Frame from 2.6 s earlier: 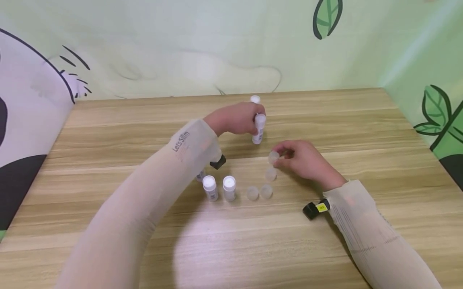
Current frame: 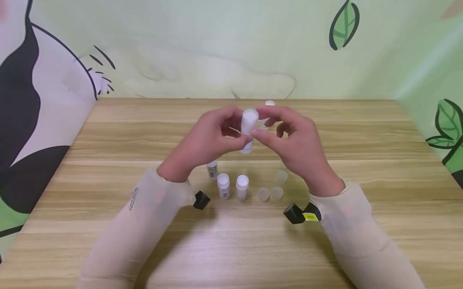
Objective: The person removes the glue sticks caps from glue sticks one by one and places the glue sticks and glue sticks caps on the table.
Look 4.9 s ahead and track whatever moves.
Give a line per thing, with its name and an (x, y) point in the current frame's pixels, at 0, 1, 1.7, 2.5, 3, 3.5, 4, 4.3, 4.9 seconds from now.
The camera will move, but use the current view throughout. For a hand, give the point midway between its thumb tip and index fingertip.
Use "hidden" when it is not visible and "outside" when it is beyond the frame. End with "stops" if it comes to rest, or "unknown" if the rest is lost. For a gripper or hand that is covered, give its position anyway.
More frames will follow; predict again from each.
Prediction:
white glue stick: (247, 133) (252, 141) (249, 138) (234, 125) (228, 131) (228, 140) (228, 143) (228, 145) (227, 148)
translucent glue stick cap: (250, 117) (254, 125) (274, 110) (285, 122) (286, 133) (287, 144) (287, 148) stops
left hand: (248, 133) (250, 140) (249, 137) (234, 125) (228, 131) (227, 140) (227, 143) (227, 146) (225, 148)
right hand: (251, 123) (248, 128) (266, 113) (276, 123) (279, 133) (280, 144) (280, 148) stops

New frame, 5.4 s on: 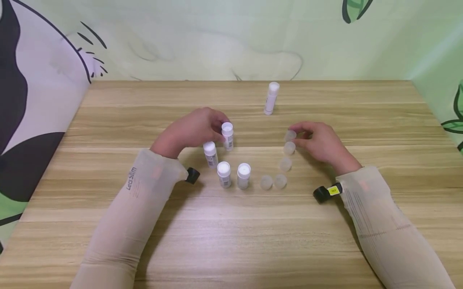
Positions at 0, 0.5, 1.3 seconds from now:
left hand: (226, 137) (227, 136) (238, 118)

